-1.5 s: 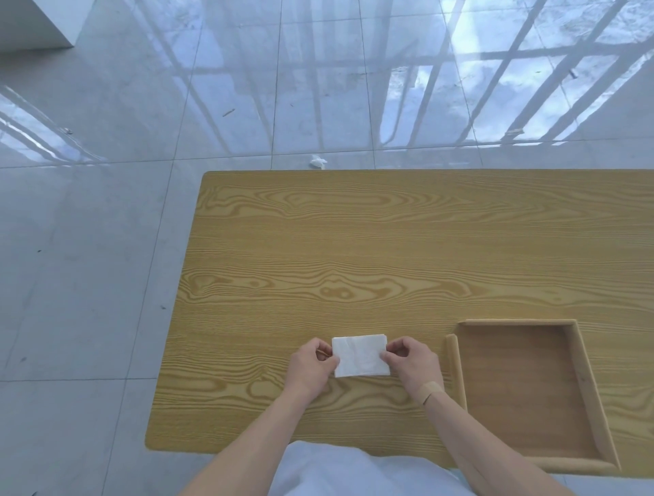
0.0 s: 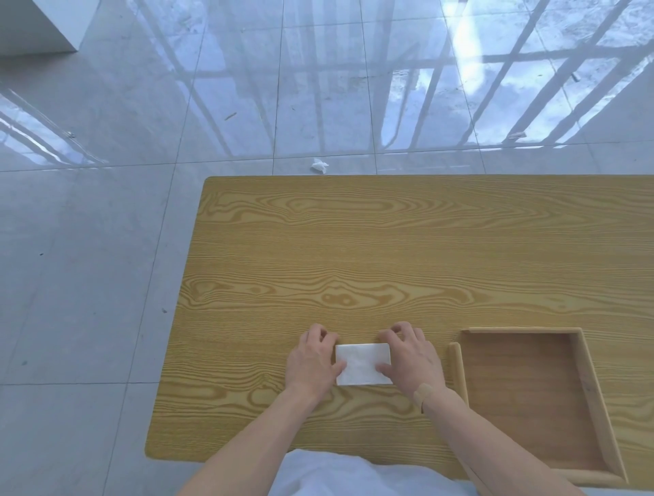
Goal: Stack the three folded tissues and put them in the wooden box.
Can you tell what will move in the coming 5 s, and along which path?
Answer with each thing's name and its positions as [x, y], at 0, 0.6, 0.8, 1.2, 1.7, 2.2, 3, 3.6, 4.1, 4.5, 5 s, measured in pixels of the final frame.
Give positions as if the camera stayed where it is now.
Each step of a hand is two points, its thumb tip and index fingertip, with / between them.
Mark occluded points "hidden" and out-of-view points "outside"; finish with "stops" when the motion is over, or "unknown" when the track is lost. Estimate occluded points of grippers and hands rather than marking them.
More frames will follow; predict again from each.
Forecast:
stack of folded white tissues: [363, 364] [362, 364] [361, 367] [363, 364] [358, 366] [355, 373] [414, 388] [526, 401] stops
left hand: [344, 358]/[336, 340] [338, 358]/[343, 340] [340, 358]/[342, 348] [336, 366]/[342, 355] [335, 372]/[337, 362] [334, 384]/[335, 376] [383, 386]/[384, 387] [499, 401]/[498, 404] [504, 396]/[501, 397] [502, 396]/[499, 398] [515, 397]/[493, 385]
right hand: [377, 363]/[379, 338] [386, 356]/[375, 341] [386, 357]/[377, 348] [378, 373]/[379, 365] [372, 376]/[372, 367] [370, 380]/[370, 372] [440, 391]/[443, 389] [557, 401]/[561, 400] [553, 404]/[553, 398] [554, 398]/[550, 387] [551, 409]/[552, 368]

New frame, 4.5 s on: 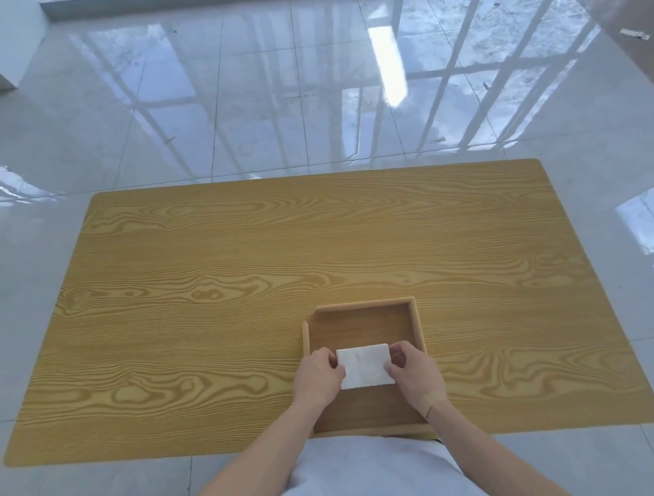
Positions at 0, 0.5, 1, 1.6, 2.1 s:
left hand: [339, 364]/[339, 366] [345, 362]/[332, 355] [345, 390]/[333, 345] stops
right hand: [387, 361]/[386, 353] [381, 370]/[384, 334] [384, 384]/[381, 336] [389, 385]/[387, 343] [388, 387]/[386, 341]

